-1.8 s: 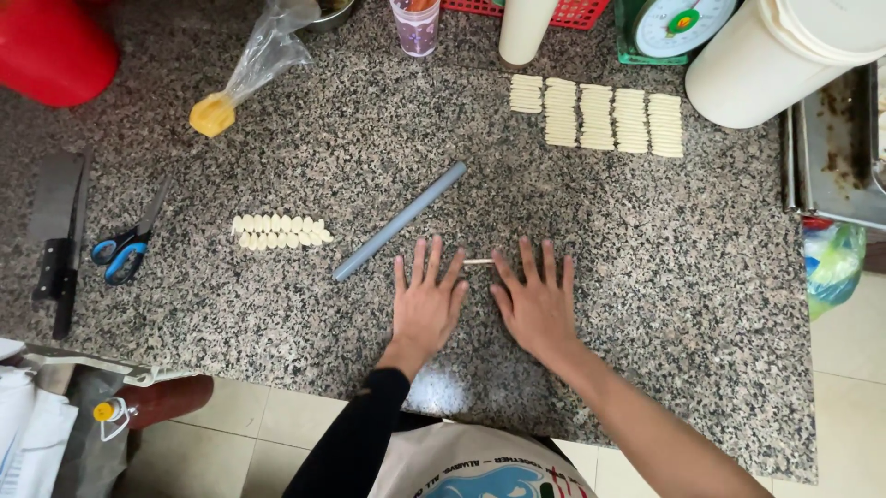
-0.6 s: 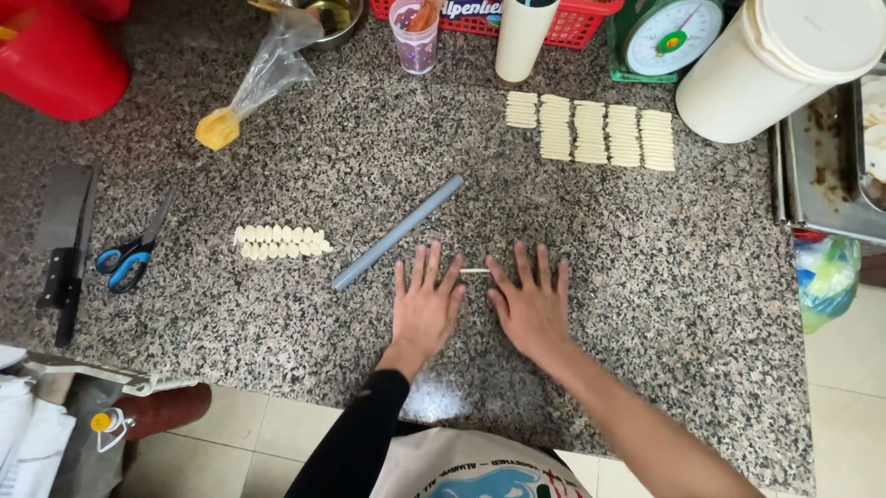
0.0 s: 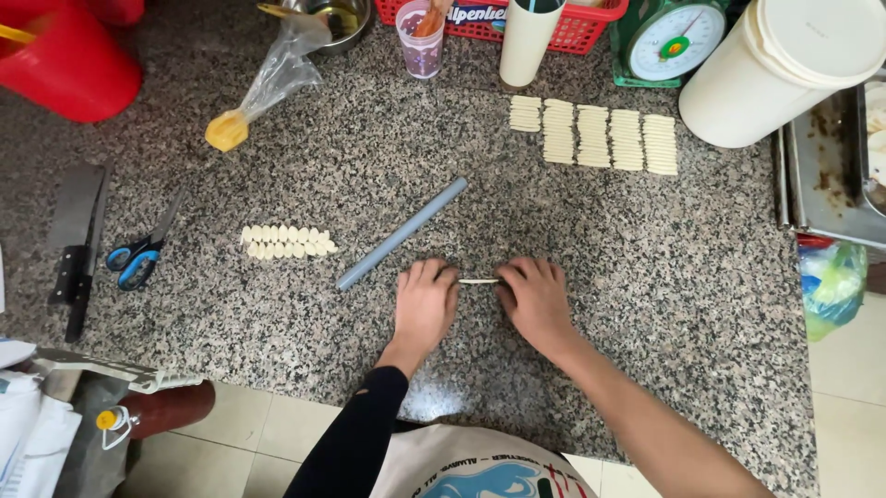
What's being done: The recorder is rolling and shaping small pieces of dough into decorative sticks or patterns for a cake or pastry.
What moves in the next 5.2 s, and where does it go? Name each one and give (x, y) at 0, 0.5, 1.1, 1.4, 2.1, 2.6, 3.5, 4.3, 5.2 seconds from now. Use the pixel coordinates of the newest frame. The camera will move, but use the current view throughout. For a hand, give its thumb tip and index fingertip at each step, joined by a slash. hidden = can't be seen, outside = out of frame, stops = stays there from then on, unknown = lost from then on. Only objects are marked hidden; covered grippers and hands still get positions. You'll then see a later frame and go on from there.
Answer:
thin dough stick: (479, 281) (485, 256) (518, 139) stops
small dough piece: hidden hidden hidden hidden hidden hidden (260, 237) (247, 243) (407, 259)
left hand: (455, 287)/(456, 274) (465, 262)/(468, 256) (497, 143)/(500, 137) (498, 134)/(501, 128) (492, 131)/(501, 119) (482, 166)/(482, 141) (246, 244)/(258, 219) (235, 246)/(237, 223) (395, 261)/(387, 234)
right hand: (500, 289)/(500, 274) (506, 259)/(508, 254) (540, 143)/(540, 136) (537, 136)/(540, 132) (544, 137)/(545, 126) (492, 159)/(476, 156) (279, 273)/(264, 246) (251, 252)/(248, 227) (413, 256)/(410, 260)

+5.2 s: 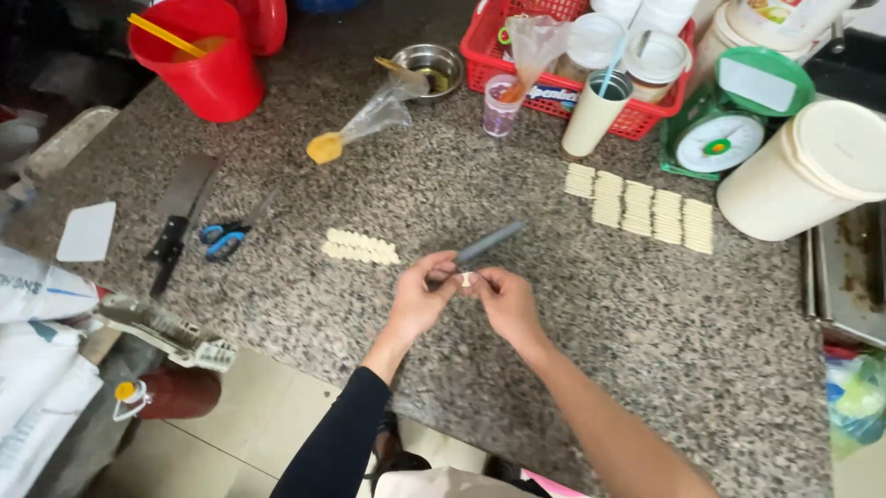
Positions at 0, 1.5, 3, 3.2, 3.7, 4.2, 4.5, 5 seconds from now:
gray-blue rolling pin: (473, 250) (473, 250) (522, 302) (519, 303) (518, 284) (518, 284) (518, 286) (520, 298)
small dough piece: (467, 279) hidden hidden (514, 307) stops
left hand: (457, 279)/(455, 255) (514, 322)/(518, 295) (475, 325)/(507, 296) (487, 320)/(502, 289) (500, 281)/(497, 254) (497, 305)/(504, 276) (496, 306)/(503, 277) (501, 297)/(499, 267)
right hand: (473, 278)/(469, 281) (522, 328)/(524, 300) (545, 324)/(539, 295) (533, 323)/(541, 292) (534, 279)/(541, 253) (537, 295)/(543, 275) (536, 313)/(542, 296) (542, 294)/(546, 270)

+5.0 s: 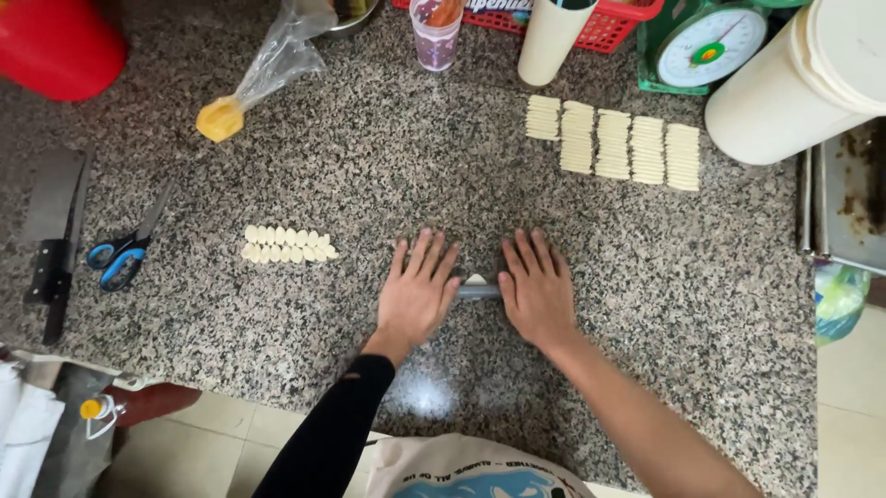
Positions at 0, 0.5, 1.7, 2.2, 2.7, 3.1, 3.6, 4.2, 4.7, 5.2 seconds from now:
gray-blue rolling pin: (475, 292) (452, 287) (411, 241) stops
small dough piece: (476, 281) (476, 281) (475, 297) (473, 298) (474, 300) (474, 301) (474, 298) hidden hidden (477, 303)
left hand: (457, 280)/(452, 244) (424, 302)/(428, 282) (465, 315)/(468, 278) (466, 319)/(466, 282) (465, 323)/(464, 291) (469, 320)/(466, 288) (469, 320)/(466, 287) (468, 328)/(465, 296) (469, 329)/(466, 299) (463, 324)/(464, 297)
right hand: (504, 272)/(508, 240) (514, 300)/(525, 266) (483, 321)/(479, 285) (481, 322)/(479, 292) (476, 325)/(479, 296) (480, 323)/(479, 292) (481, 323)/(481, 294) (479, 330)/(479, 301) (480, 332)/(481, 302) (487, 322)/(486, 301)

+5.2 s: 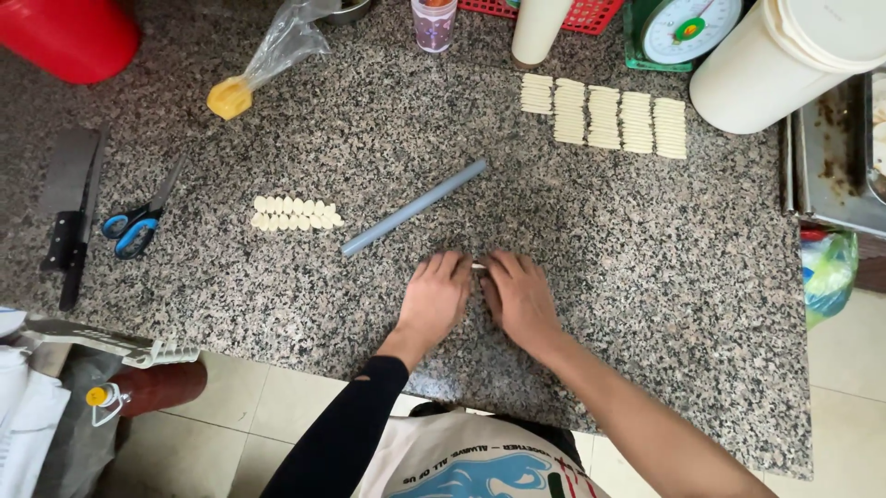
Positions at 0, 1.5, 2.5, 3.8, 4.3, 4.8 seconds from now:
left hand: (464, 285)/(465, 260) (478, 273)/(473, 238) (482, 282)/(478, 247) (477, 280)/(475, 246) (471, 283)/(470, 248) (477, 273)/(474, 241)
right hand: (487, 282)/(486, 262) (493, 279)/(498, 243) (491, 288)/(495, 252) (499, 287)/(501, 251) (505, 289)/(504, 252) (495, 279)/(496, 243)

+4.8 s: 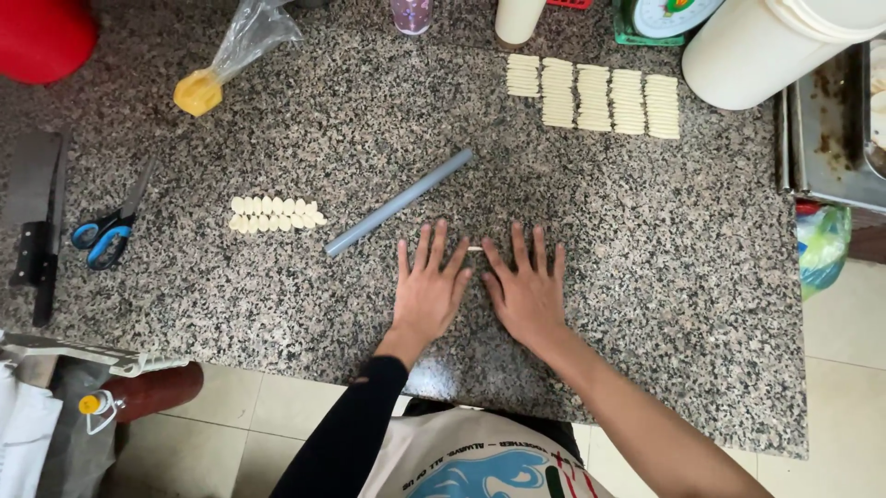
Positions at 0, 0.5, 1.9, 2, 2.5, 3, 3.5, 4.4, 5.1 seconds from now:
small dough piece: (475, 249) (477, 250) (495, 221) (503, 199) (519, 96) (515, 86) (516, 87) (530, 91) (530, 91)
left hand: (467, 272)/(463, 238) (463, 278)/(460, 240) (473, 226)/(473, 219) (483, 203)/(482, 197) (496, 99)/(498, 91) (495, 87)/(498, 81) (493, 86)/(499, 81) (529, 225)/(533, 181) (259, 287)/(259, 273)
right hand: (486, 277)/(486, 239) (493, 279)/(494, 241) (515, 224)/(519, 220) (524, 203)/(527, 198) (541, 102)/(541, 97) (535, 92)/(536, 87) (538, 94)/(540, 87) (577, 159)/(531, 167) (407, 234)/(403, 227)

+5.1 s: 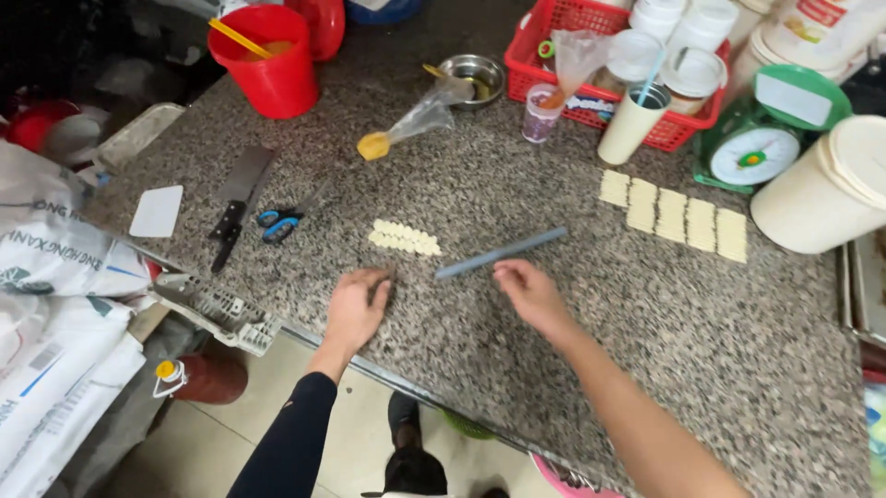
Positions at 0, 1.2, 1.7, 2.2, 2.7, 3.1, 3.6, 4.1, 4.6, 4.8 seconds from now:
small dough piece: hidden (374, 238) (370, 233) (372, 230) (465, 266) (512, 283) (517, 290) (521, 297) stops
left hand: (386, 285)/(386, 276) (368, 238)/(379, 223) (370, 238)/(370, 227) (371, 235)/(375, 228) (460, 271)/(463, 263) (504, 287)/(508, 282) (502, 316)/(516, 294) (509, 309)/(514, 294) (513, 319)/(517, 291) (513, 323)/(516, 294)
right hand: (502, 273)/(497, 270) (382, 252)/(379, 232) (378, 250)/(374, 234) (385, 234)/(388, 223) (473, 261)/(470, 259) (531, 291)/(529, 274) (523, 322)/(523, 292) stops

